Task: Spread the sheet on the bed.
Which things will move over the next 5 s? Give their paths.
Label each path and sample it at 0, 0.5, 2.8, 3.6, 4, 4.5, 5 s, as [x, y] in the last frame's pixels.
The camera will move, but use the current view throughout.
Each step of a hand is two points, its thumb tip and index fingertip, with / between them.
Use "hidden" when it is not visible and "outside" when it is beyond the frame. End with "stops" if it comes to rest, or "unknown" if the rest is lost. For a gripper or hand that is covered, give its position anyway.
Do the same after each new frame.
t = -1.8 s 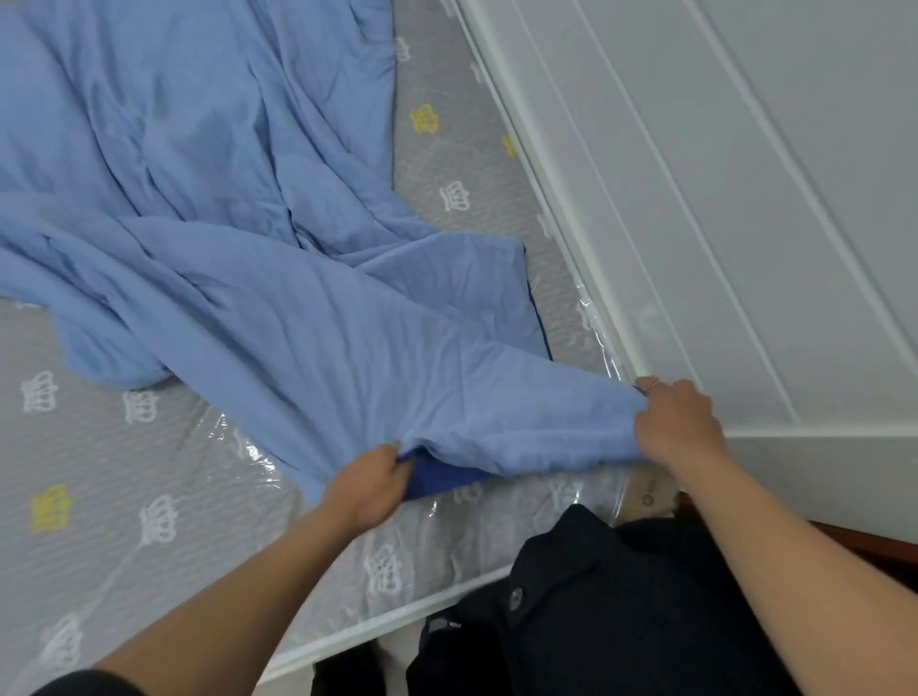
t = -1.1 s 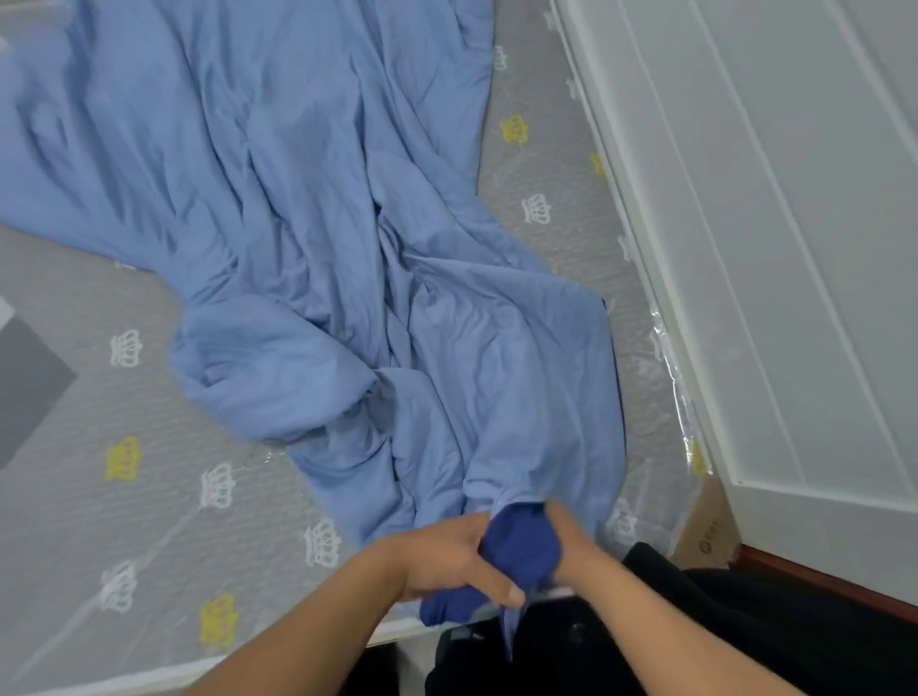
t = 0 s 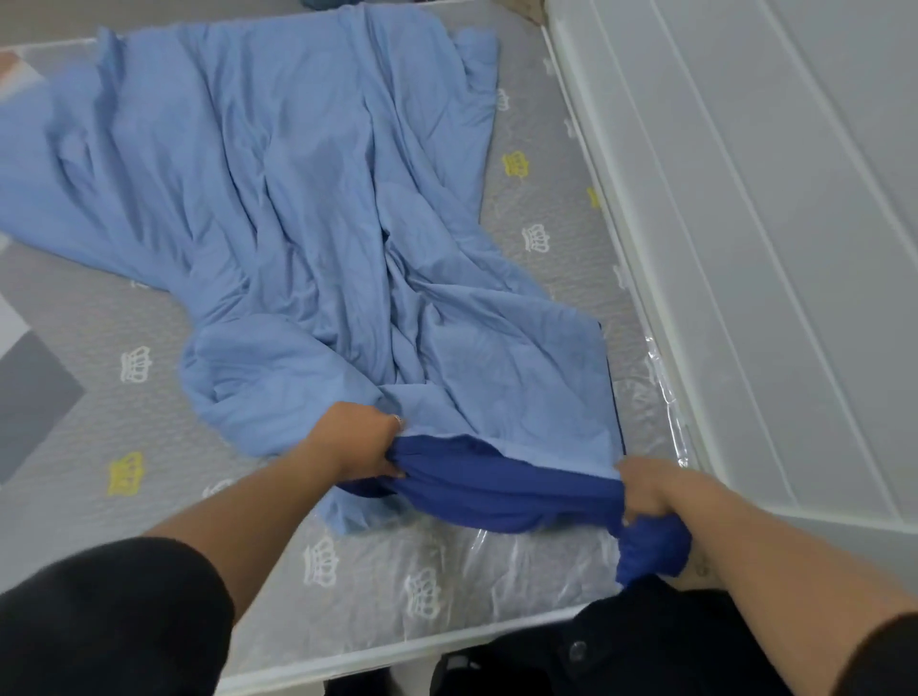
light blue bed sheet: [337, 265] [376, 194] [474, 395] [439, 389] [448, 437] [464, 471] [476, 491]
left hand: [402, 474]/[380, 439] [396, 399]/[399, 377] [547, 643]/[544, 651] [361, 560]/[374, 551] [369, 560]/[365, 562] [369, 623]/[399, 582] [426, 566]/[428, 548]
right hand: [623, 523]/[616, 481] [671, 330]/[650, 318] [662, 559]/[675, 566] [416, 618]/[442, 592] [444, 639]/[453, 606] [480, 618]/[474, 605] [435, 634]/[467, 605]

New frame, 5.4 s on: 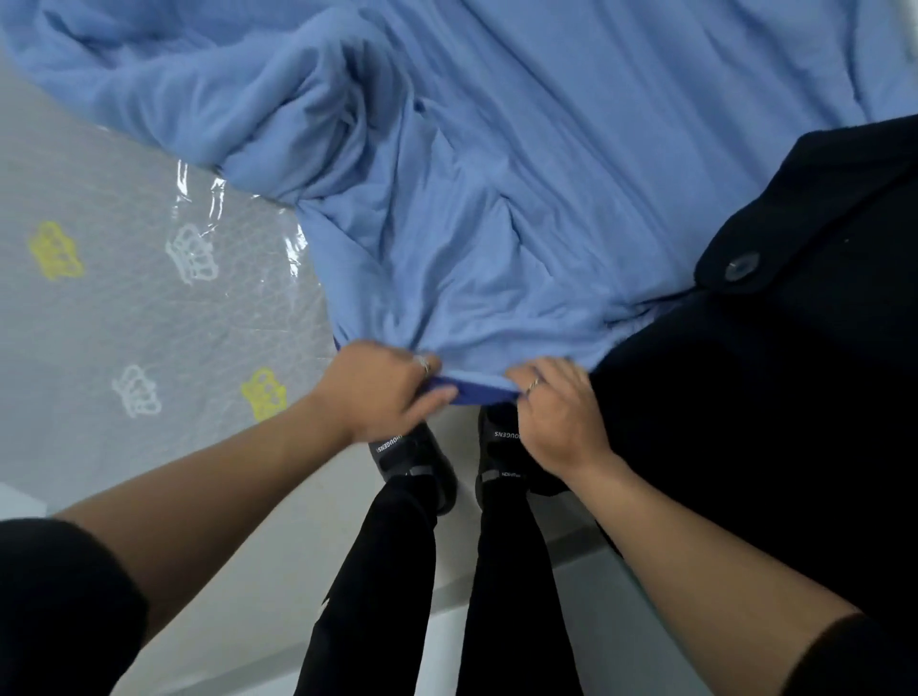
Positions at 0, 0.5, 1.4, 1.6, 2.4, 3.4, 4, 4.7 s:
light blue bed sheet: [524, 165] [476, 212] [430, 187] [410, 170] [376, 143] [173, 138] [155, 140] [97, 193]
left hand: [448, 392]/[416, 384] [402, 463]/[405, 451] [339, 400]/[354, 394] [272, 373]/[277, 359] [306, 330]/[336, 329] [185, 503]/[191, 513] [147, 422]/[129, 427] [120, 496]/[136, 472]
right hand: [531, 395]/[513, 373] [502, 431]/[488, 410] [434, 418]/[441, 425] [357, 373]/[349, 367] [329, 336]/[310, 323] [199, 474]/[195, 478] [214, 496]/[196, 508] [32, 426]/[50, 428]

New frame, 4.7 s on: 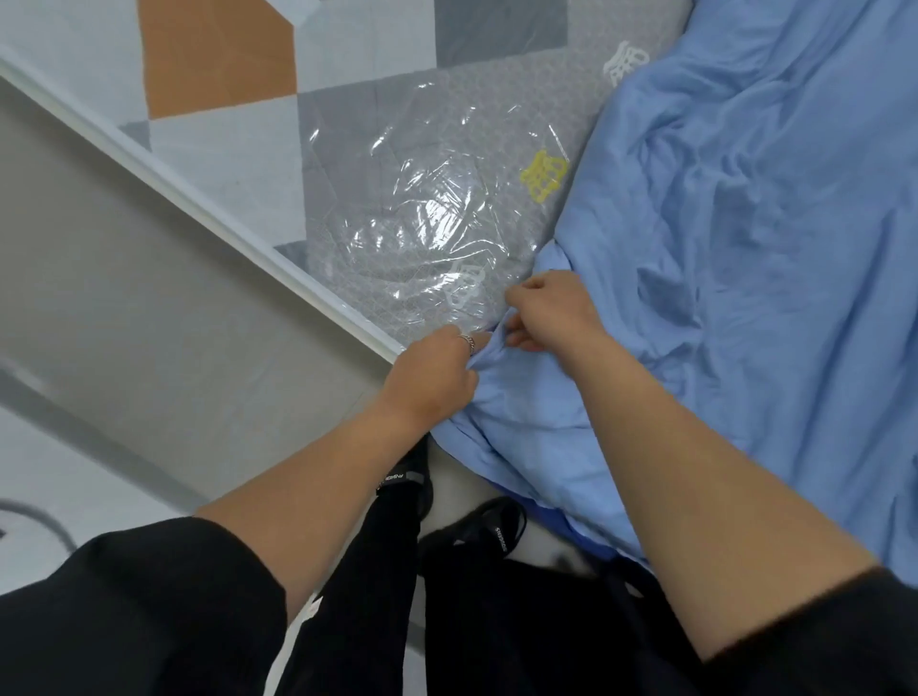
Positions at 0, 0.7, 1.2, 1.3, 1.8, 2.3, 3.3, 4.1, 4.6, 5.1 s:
light blue bed sheet: [746, 323] [711, 323] [709, 298] [711, 295] [708, 231] [628, 192] [596, 82] [477, 48] [407, 26] outside
left hand: [456, 369]/[464, 360] [443, 383]/[453, 383] [458, 298]/[463, 299] [462, 317]/[464, 319] [403, 279]/[413, 282] [268, 357]/[287, 350] [306, 174]/[290, 164] [192, 208]/[204, 211] [123, 126]/[149, 134] outside
right hand: [511, 298]/[513, 309] [515, 352]/[525, 319] [446, 392]/[425, 391] [448, 386]/[438, 393] [440, 274]/[452, 293] [407, 227]/[434, 241] [328, 271]/[324, 254] [246, 152]/[252, 157] [94, 214]/[113, 225] [36, 7]/[56, 40]

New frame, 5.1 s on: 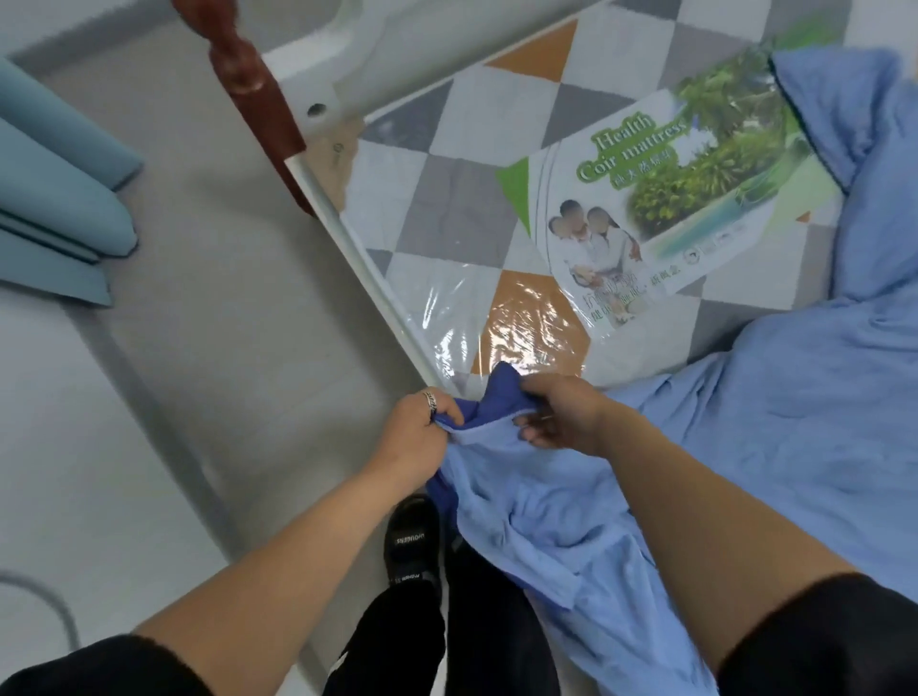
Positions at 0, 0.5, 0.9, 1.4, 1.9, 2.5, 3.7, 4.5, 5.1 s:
light blue bed sheet: [789, 431] [706, 360] [690, 354] [574, 388] [500, 254] [494, 251] [830, 201] stops
left hand: [422, 436]/[459, 425] [355, 265]/[379, 263] [432, 203]/[414, 221] [352, 146]/[357, 141] [229, 34]/[237, 57] [225, 137]/[217, 137] [336, 34]/[348, 55] unknown
right hand: [522, 382]/[521, 399] [370, 221]/[353, 217] [411, 228]/[393, 215] [517, 249]/[519, 245] outside/[471, 2] [431, 24]/[431, 15] outside unknown

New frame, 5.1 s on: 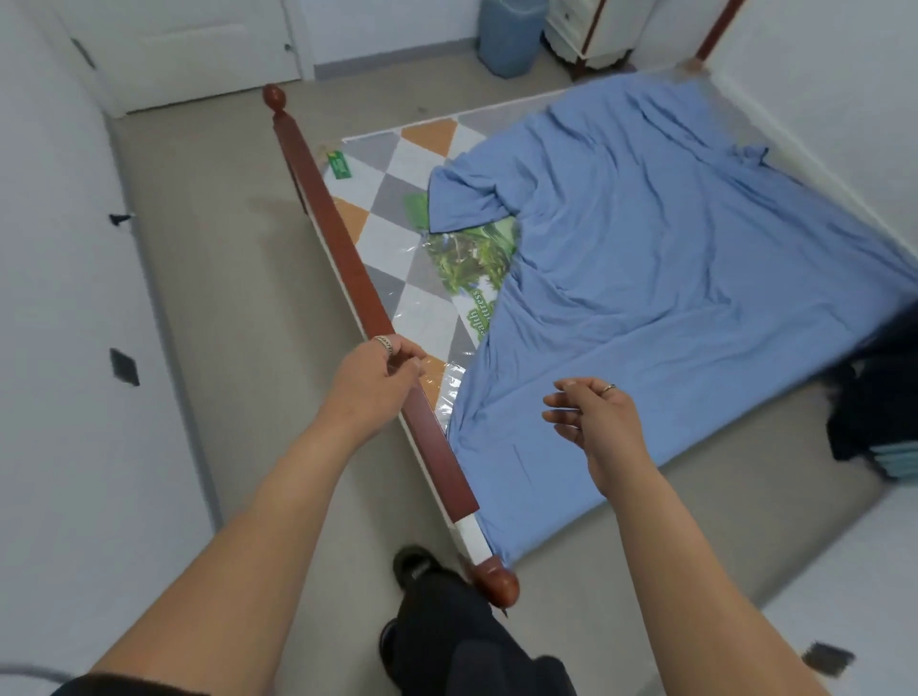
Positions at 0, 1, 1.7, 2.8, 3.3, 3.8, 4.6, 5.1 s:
light blue bed sheet: [645, 287] [645, 287] [554, 375] [538, 369] [534, 343] [523, 331] [526, 331] [520, 321]
left hand: [414, 362]/[426, 361] [454, 366]/[462, 369] [474, 385]/[484, 386] [421, 393]/[422, 400] [426, 316]/[436, 324] [425, 325]/[448, 332] [492, 295]/[501, 280] [470, 291]/[471, 293]
right hand: [567, 388]/[556, 391] [479, 408]/[483, 410] [467, 434]/[467, 434] [445, 469]/[453, 489] [445, 367]/[441, 371] [443, 354]/[444, 354] [441, 353]/[442, 356] [437, 362]/[436, 362]

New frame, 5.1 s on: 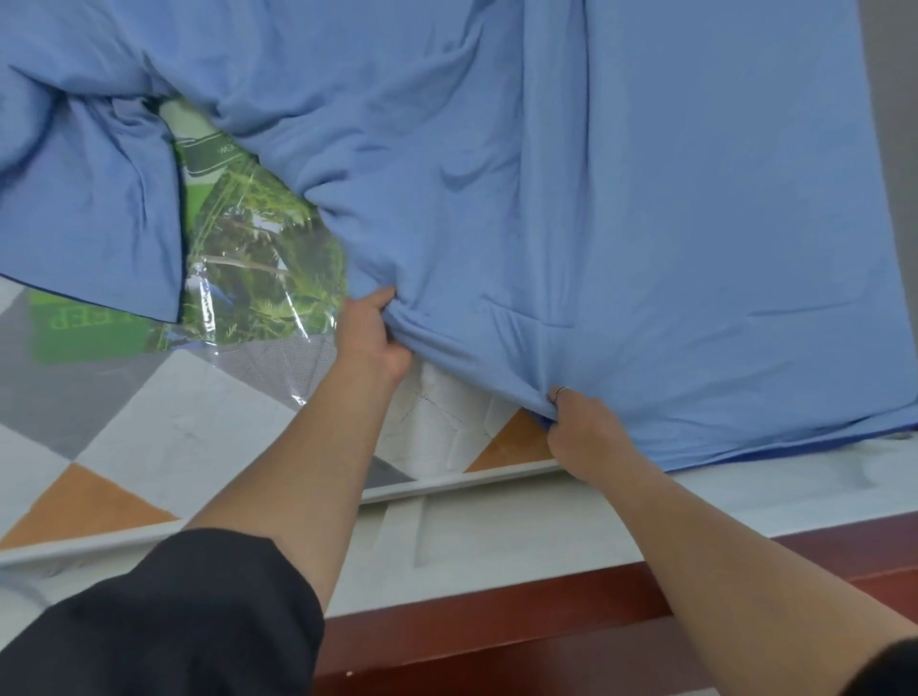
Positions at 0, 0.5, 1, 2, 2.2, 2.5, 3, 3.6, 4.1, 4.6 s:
light blue bed sheet: [538, 187] [487, 208] [468, 231] [300, 178] [242, 190] [227, 211] [142, 187] [101, 234] [150, 284] [116, 265]
left hand: [404, 286]/[398, 279] [327, 393]/[332, 368] [283, 446]/[299, 439] [211, 514]/[246, 492] [154, 464]/[185, 454] [74, 425]/[110, 402] [81, 372]/[98, 356] outside/[4, 550] [6, 573]/[74, 545] [8, 553]/[26, 560]
right hand: [549, 415]/[551, 419] [556, 448]/[548, 457] [562, 457]/[548, 460] [312, 430]/[320, 444] [191, 414]/[217, 409] [212, 386]/[215, 380] [177, 457]/[173, 443] [264, 517]/[248, 518] [243, 529]/[252, 545] [252, 528]/[274, 512]

